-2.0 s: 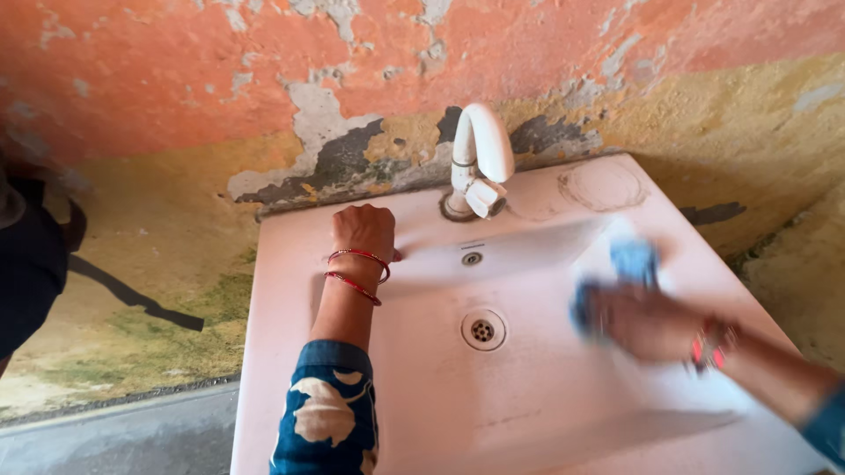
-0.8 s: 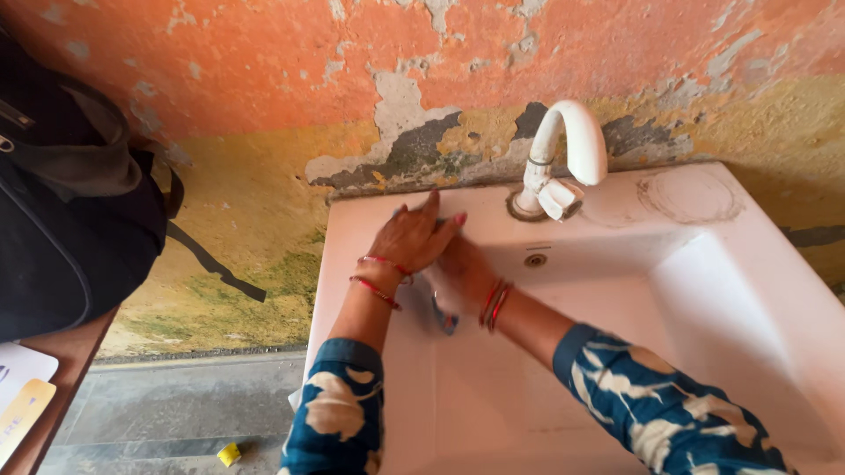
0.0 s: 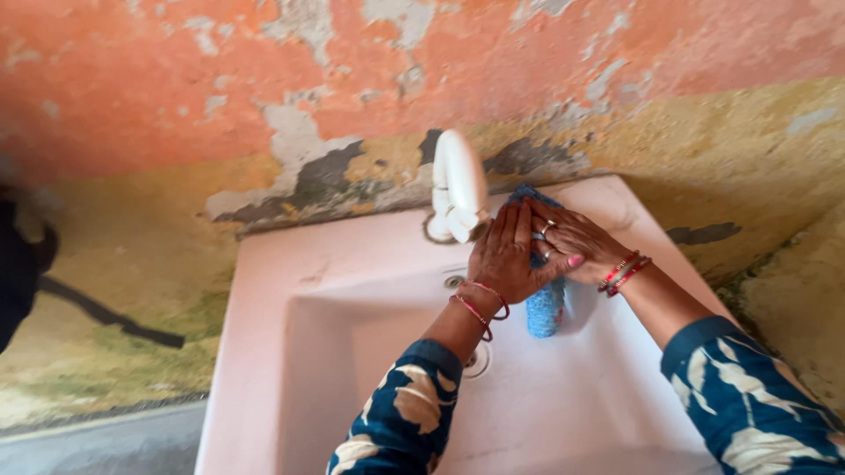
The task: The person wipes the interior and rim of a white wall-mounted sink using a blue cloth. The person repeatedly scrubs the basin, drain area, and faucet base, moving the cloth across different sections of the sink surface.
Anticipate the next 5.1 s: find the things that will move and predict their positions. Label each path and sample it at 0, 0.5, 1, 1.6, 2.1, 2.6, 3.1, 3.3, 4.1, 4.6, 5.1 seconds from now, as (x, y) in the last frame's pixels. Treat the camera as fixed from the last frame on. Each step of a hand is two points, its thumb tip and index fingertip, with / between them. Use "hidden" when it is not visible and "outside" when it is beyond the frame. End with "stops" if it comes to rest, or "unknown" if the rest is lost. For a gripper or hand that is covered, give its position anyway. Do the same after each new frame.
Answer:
blue patterned cloth: (541, 270) (624, 288) (585, 282) (346, 306) (271, 430) (546, 452) (695, 370) (665, 345) (426, 326) (426, 330) (493, 451)
left hand: (578, 266)/(524, 202) (683, 287)/(632, 215) (622, 275)/(572, 207) (360, 323)/(317, 289) outside outside/(472, 462) (739, 457)/(688, 351) (673, 401)/(645, 314) (400, 339)/(404, 332) (390, 369)/(395, 357) (475, 466)/(458, 448)
right hand: (536, 248)/(522, 212) (631, 285)/(615, 230) (573, 261)/(570, 215) (336, 319)/(308, 285) outside/(258, 461) outside (712, 445)/(695, 386) (703, 412)/(645, 342) (458, 340)/(431, 321) (426, 366)/(417, 355) (526, 426)/(523, 426)

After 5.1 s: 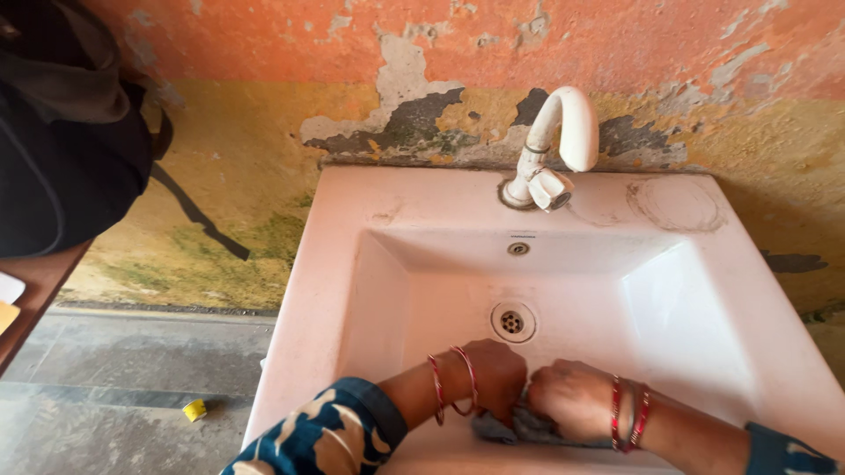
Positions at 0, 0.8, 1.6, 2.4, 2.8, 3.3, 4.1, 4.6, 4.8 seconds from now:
blue patterned cloth: (526, 422) (507, 297) (414, 186) (576, 215) (648, 187) (737, 285) (482, 433) (274, 305) (322, 215)
left hand: (507, 430)/(492, 411) (454, 290)/(450, 292) (426, 214)/(397, 175) (588, 297)/(571, 222) (663, 276)/(637, 188) (754, 405)/(727, 315) outside/(477, 418) (293, 373)/(284, 319) (339, 269)/(329, 229)
right hand: (563, 409)/(560, 408) (477, 310)/(470, 306) (431, 260)/(425, 174) (593, 253)/(595, 210) (646, 215)/(673, 182) (735, 353)/(763, 301) (526, 470)/(523, 413) (327, 397)/(293, 351) (357, 274)/(338, 237)

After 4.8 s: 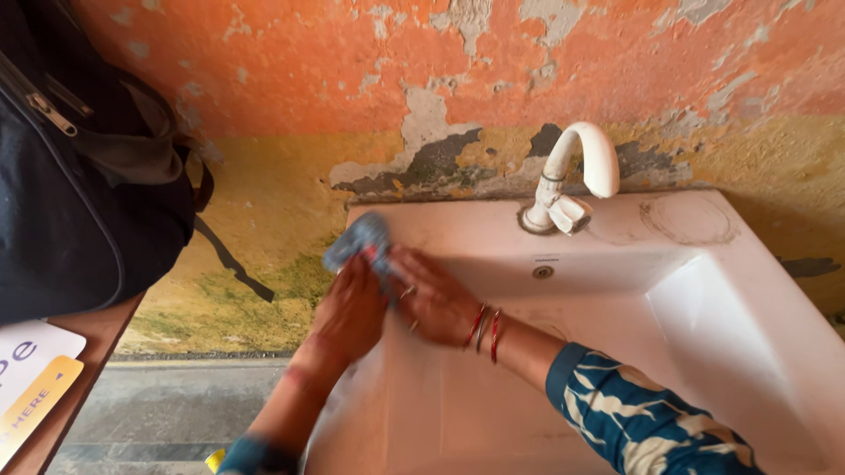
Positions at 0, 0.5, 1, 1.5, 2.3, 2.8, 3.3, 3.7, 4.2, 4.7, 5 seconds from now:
blue patterned cloth: (364, 251) (486, 233) (641, 220) (728, 255) (667, 462) (456, 421) (465, 284) (585, 290) (584, 223) (737, 255) (751, 304)
left hand: (381, 299)/(369, 264) (498, 284)/(481, 228) (650, 277)/(624, 221) (734, 321)/(723, 258) outside outside/(441, 471) (478, 377)/(465, 299) (490, 291)/(481, 222) (488, 285)/(469, 219) (488, 283)/(469, 220) (490, 273)/(469, 219)
right hand: (401, 302)/(383, 269) (512, 284)/(508, 240) (665, 243)/(668, 218) (747, 303)/(758, 316) outside outside (471, 310)/(455, 302) (613, 277)/(604, 273) (591, 264)/(575, 229) (696, 256)/(742, 227) (711, 294)/(719, 247)

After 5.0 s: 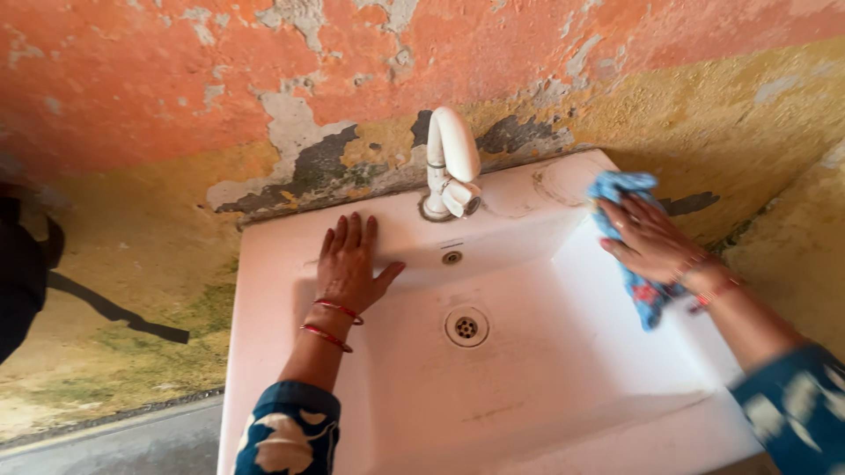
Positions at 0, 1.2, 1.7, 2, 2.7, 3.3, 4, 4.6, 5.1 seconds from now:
blue patterned cloth: (634, 244) (428, 246) (527, 264) (393, 298) (395, 446) (656, 293) (475, 216) (440, 253) (410, 235)
left hand: (400, 265)/(368, 216) (405, 258)/(357, 213) (387, 253)/(357, 219) (385, 251)/(359, 218) (395, 268)/(358, 211) (420, 283)/(389, 214) (419, 303)/(399, 219) (429, 257)/(398, 215) (427, 248)/(401, 216)
right hand: (601, 242)/(601, 197) (469, 281)/(431, 257) (545, 298)/(515, 268) (404, 328)/(387, 298) outside/(477, 460) (663, 347)/(650, 275) (483, 225)/(473, 194) (436, 261)/(441, 251) (434, 303)/(430, 254)

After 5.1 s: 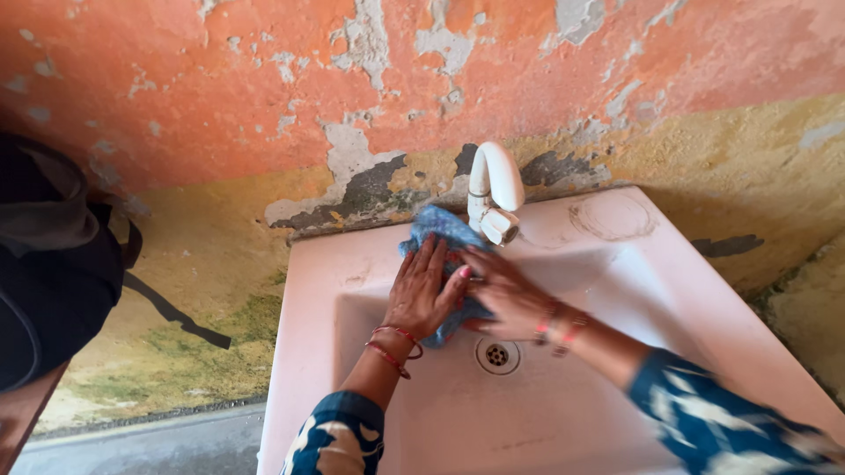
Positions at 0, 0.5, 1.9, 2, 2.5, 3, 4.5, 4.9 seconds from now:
blue patterned cloth: (446, 257) (454, 264) (349, 400) (341, 430) (358, 343) (435, 287) (622, 244) (732, 403)
left hand: (464, 270)/(439, 239) (450, 254)/(437, 226) (353, 423)/(334, 355) outside/(340, 410) (366, 354)/(346, 293) (440, 289)/(429, 239) (446, 289)/(415, 232) (435, 291)/(417, 235)
right hand: (465, 325)/(464, 277) (527, 302)/(539, 226) (543, 300)/(540, 229) (543, 299)/(539, 229) (543, 298)/(539, 229) (532, 304)/(539, 229) (608, 222)/(654, 191) (717, 406)/(743, 334)

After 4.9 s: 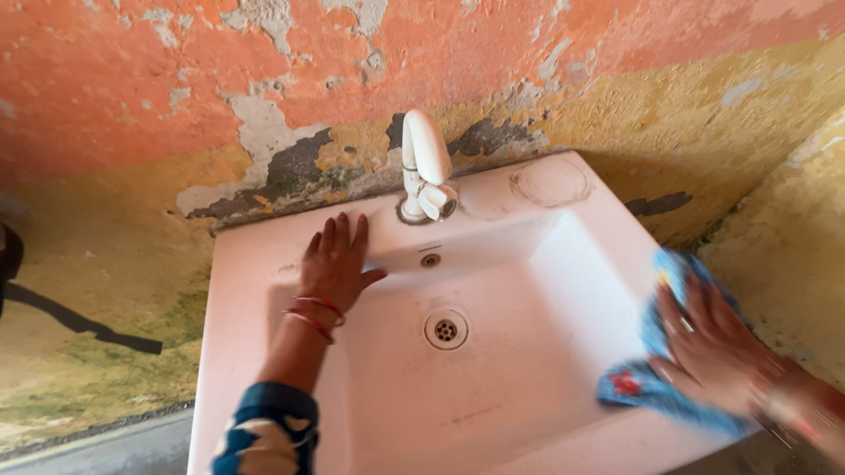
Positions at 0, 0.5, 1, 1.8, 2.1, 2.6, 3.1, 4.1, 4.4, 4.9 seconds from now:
blue patterned cloth: (667, 354) (569, 230) (432, 254) (481, 254) (513, 253) (302, 309) (405, 346) (486, 327) (389, 368) (511, 429)
left hand: (382, 275)/(358, 218) (374, 275)/(346, 214) (364, 236)/(331, 210) (384, 257)/(350, 245) (386, 245)/(350, 247) (394, 260)/(353, 241) (382, 274)/(352, 238) (377, 268)/(351, 236) (380, 268)/(354, 240) (383, 266)/(354, 220)
right hand: (654, 358)/(674, 288) (541, 245)/(544, 181) (422, 265)/(380, 248) (488, 290)/(440, 271) (501, 268)/(462, 265) (328, 341)/(300, 316) (369, 376)/(344, 341) (486, 333)/(472, 323) (328, 399)/(329, 360) outside

